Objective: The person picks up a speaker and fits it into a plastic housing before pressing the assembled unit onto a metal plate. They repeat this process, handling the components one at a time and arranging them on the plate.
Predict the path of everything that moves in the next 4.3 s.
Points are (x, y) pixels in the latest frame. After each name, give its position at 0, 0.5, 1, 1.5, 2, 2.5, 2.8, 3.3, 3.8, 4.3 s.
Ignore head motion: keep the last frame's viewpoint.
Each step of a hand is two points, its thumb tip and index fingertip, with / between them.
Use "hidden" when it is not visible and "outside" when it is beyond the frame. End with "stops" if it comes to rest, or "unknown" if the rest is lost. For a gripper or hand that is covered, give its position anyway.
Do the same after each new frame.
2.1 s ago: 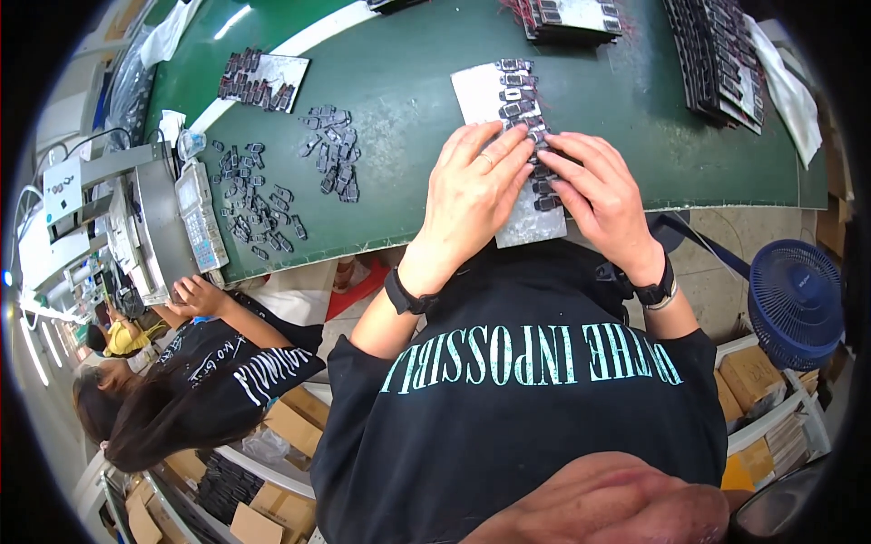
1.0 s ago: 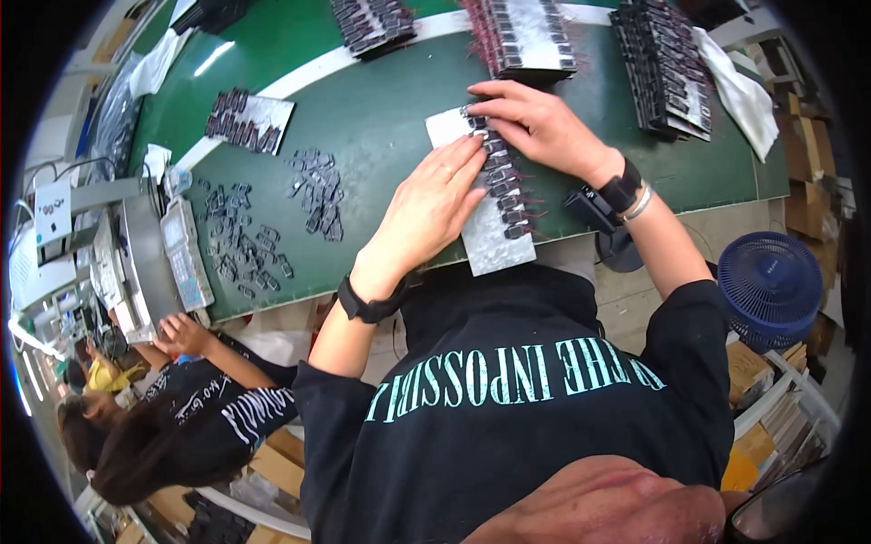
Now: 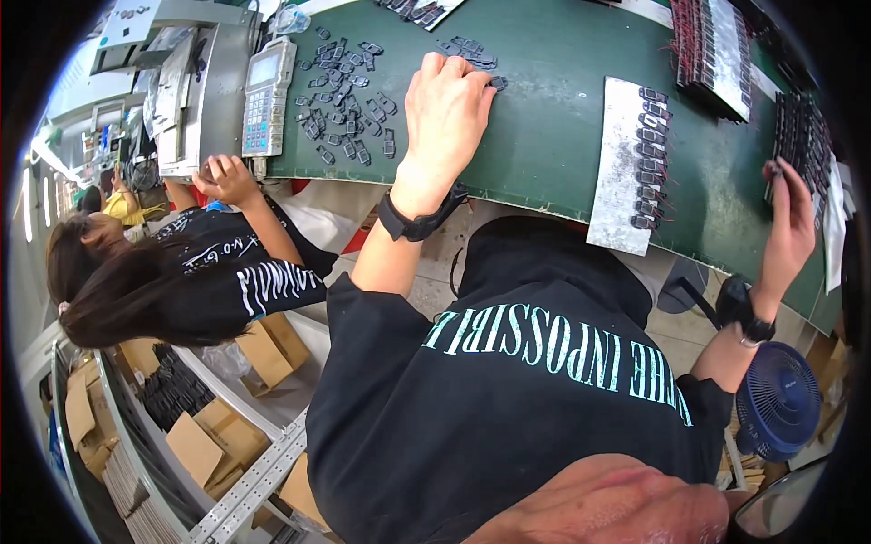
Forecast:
black plastic housing: (497, 83) (577, 95) (656, 165) (652, 164) (650, 171) (652, 176) (652, 181) (657, 195) (636, 229) (641, 235)
small wired speaker: (772, 166) (702, 212) (681, 182) (666, 181) (653, 172) (654, 177) (654, 182) (659, 196) (636, 229) (639, 236)
left hand: (490, 91)/(487, 81) (564, 104)/(575, 94) (641, 147)/(641, 148) (638, 153)/(635, 156) (637, 156)/(641, 165) (639, 163)/(641, 173) unknown
right hand: (775, 182)/(775, 162) (703, 219)/(700, 198) (680, 186)/(673, 169) (674, 187)/(669, 172) (659, 184)/(657, 169) (659, 181)/(658, 174) (657, 187)/(652, 172) (657, 205)/(659, 187) (636, 240)/(637, 228) (731, 223)/(730, 206)

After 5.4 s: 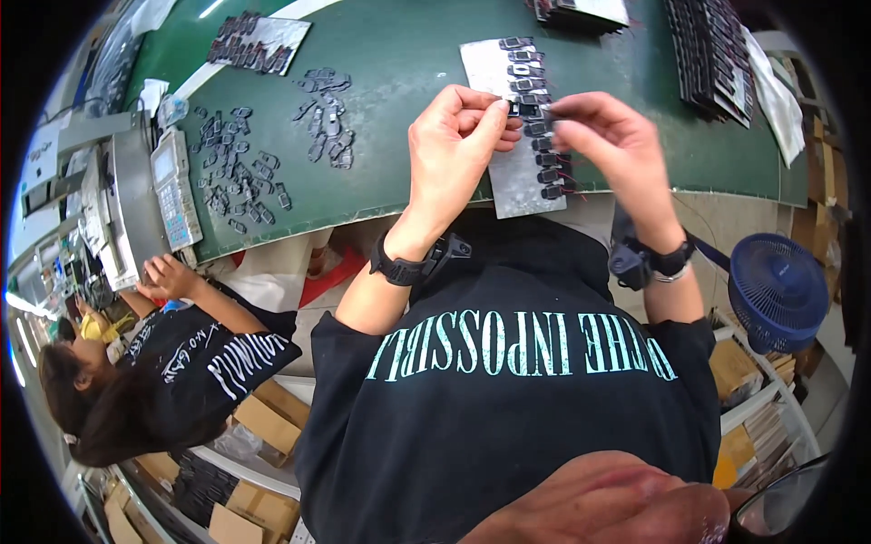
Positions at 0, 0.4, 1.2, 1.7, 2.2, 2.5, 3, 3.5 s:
black plastic housing: (524, 109) (539, 119) (547, 131) (576, 173) (555, 200) (550, 201) stops
small wired speaker: (550, 120) (543, 119) (549, 132) (577, 173) (555, 200) (550, 201) stops
left hand: (503, 106)/(498, 104) (525, 115)/(534, 115) (536, 124)/(542, 126) (551, 175)/(550, 157) (532, 200)/(546, 190) (527, 197)/(541, 188) (523, 145)/(540, 133) (523, 152)/(540, 138)
right hand: (568, 121)/(556, 101) (558, 126)/(549, 111) (557, 132)/(548, 110) (590, 168)/(590, 141) (568, 214)/(570, 200) (566, 211)/(567, 192) (567, 218)/(562, 200) (568, 218)/(559, 202)

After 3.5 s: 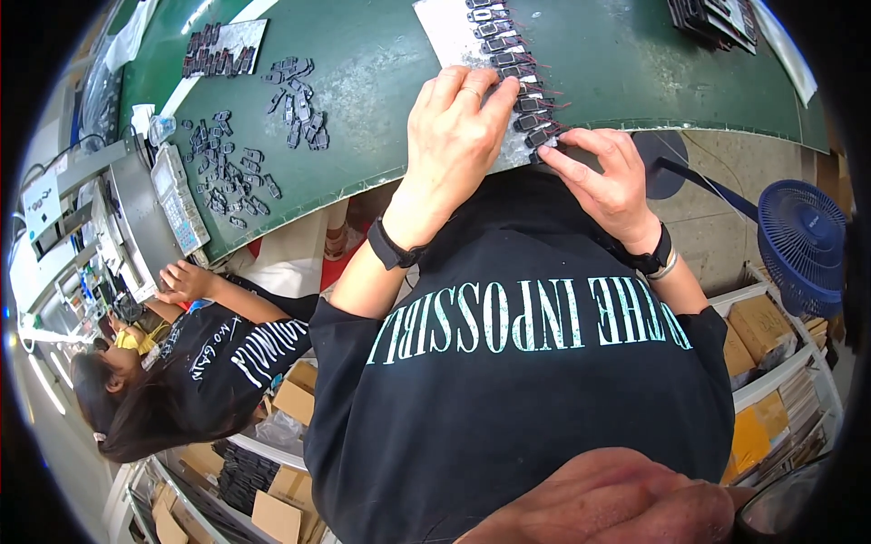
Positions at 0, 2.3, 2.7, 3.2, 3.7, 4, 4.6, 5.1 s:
black plastic housing: hidden hidden hidden (368, 75) (396, 65) (408, 50) (484, 39) (467, 58)
small wired speaker: hidden outside outside outside (546, 33) (528, 38) (495, 35) (467, 57)
left hand: (501, 102)/(514, 84) (313, 55)/(313, 55) (358, 53)/(353, 52) (346, 74)/(351, 57) (375, 72)/(369, 74) (403, 74)/(385, 67) (462, 60)/(453, 37) (442, 59)/(461, 50)
right hand: (565, 167)/(548, 149) outside unknown

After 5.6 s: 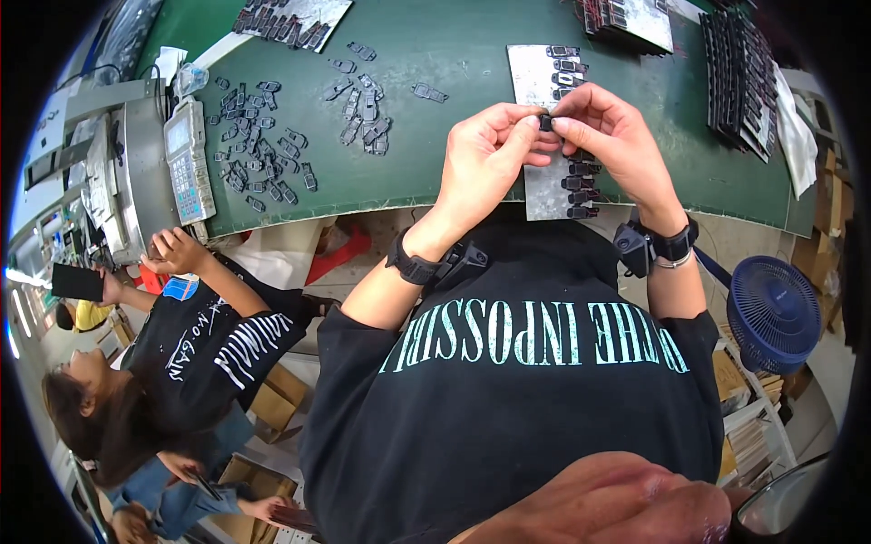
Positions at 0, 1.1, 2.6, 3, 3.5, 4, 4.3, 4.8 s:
black plastic housing: (546, 122) (551, 131) (525, 57) stops
small wired speaker: (547, 122) (554, 130) (520, 57) stops
black plastic housing: (429, 94) (429, 94) (436, 94) (530, 93) (539, 115) (541, 122) (541, 128) (542, 130)
small wired speaker: hidden hidden (681, 4) (635, 79) (545, 115) (544, 123) (542, 127) (543, 130)
left hand: (532, 118)/(545, 113) (546, 140)/(541, 134) (424, 94)/(426, 87) (510, 107)/(515, 87) (530, 128)/(534, 102) (536, 140)/(535, 108) (535, 140)/(533, 111) (535, 137)/(535, 116)
right hand: (560, 127)/(553, 113) (563, 138)/(555, 106) (683, 14)/(683, 5) (651, 87)/(628, 71) (559, 120)/(549, 104) (556, 122)/(554, 110) (554, 133)/(549, 118) (555, 138)/(550, 124)

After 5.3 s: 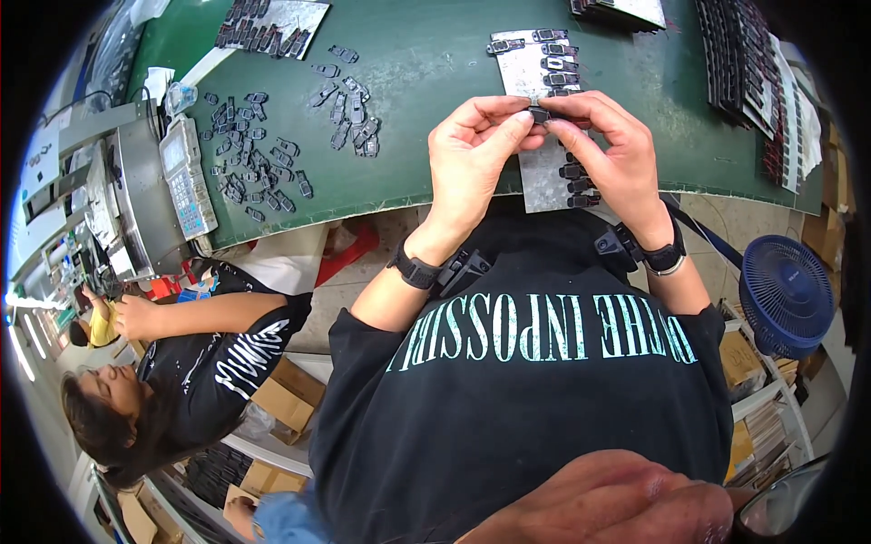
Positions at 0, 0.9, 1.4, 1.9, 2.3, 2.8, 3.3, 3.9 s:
black plastic housing: (539, 114) (549, 135) (517, 68) (517, 60) (517, 58) (510, 54) stops
small wired speaker: (540, 114) (551, 135) (511, 69) (510, 64) (508, 60) stops
black plastic housing: hidden hidden hidden hidden hidden hidden (380, 120) (527, 90)
small wired speaker: hidden hidden hidden hidden hidden hidden outside (565, 100)
left hand: (522, 118)/(523, 101) (535, 141)/(532, 129) (505, 67)/(490, 54) (507, 66)/(504, 56) (507, 65)/(499, 52) (327, 101)/(321, 99) (386, 126)/(376, 117) (513, 89)/(510, 69)
right hand: (557, 130)/(548, 104) (559, 147)/(556, 123) (614, 110)/(609, 79) (545, 171)/(531, 152) (576, 135)/(562, 114) outside outside (579, 104)/(565, 80)

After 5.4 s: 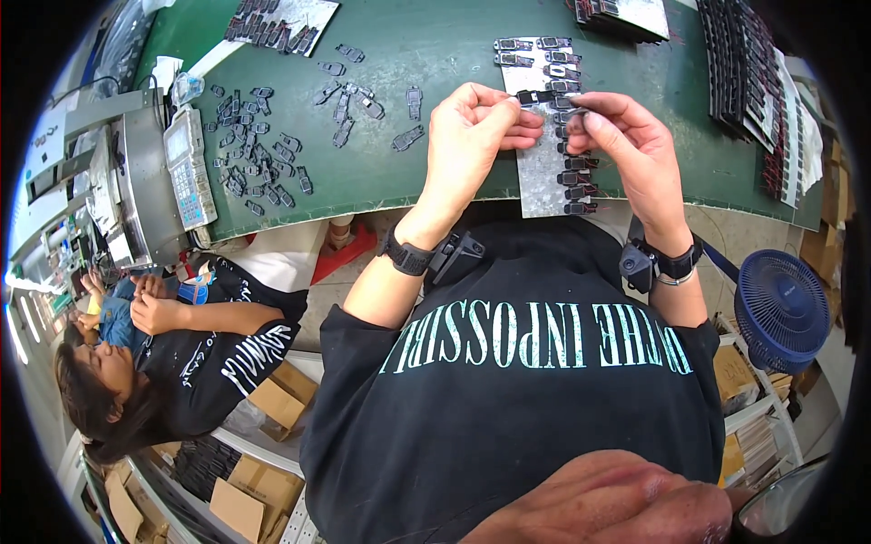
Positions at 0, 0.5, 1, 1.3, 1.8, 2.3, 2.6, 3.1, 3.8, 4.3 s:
black plastic housing: (533, 97) (535, 106) (537, 115) (542, 118) (543, 112) (546, 116) (549, 122) (550, 124) (529, 99) (513, 84)
small wired speaker: (577, 113) (544, 106) (539, 115) (543, 118) (544, 112) (548, 116) (550, 122) (552, 124) (527, 99) (508, 85)
left hand: (511, 100)/(509, 103) (524, 109)/(520, 114) (528, 116)/(522, 120) (532, 120)/(528, 124) (531, 113)/(534, 105) (534, 118)/(540, 108) (538, 124)/(542, 113) (541, 125)/(543, 116) (516, 97)/(506, 97) (497, 83)/(484, 82)
right hand: (590, 120)/(567, 101) (558, 116)/(551, 99) (554, 111)/(552, 98) (554, 119)/(549, 109) (558, 115)/(555, 105) (561, 119)/(559, 112) (559, 122)/(559, 115) (560, 125)/(557, 107) (608, 100)/(602, 58) (687, 23)/(682, 8)

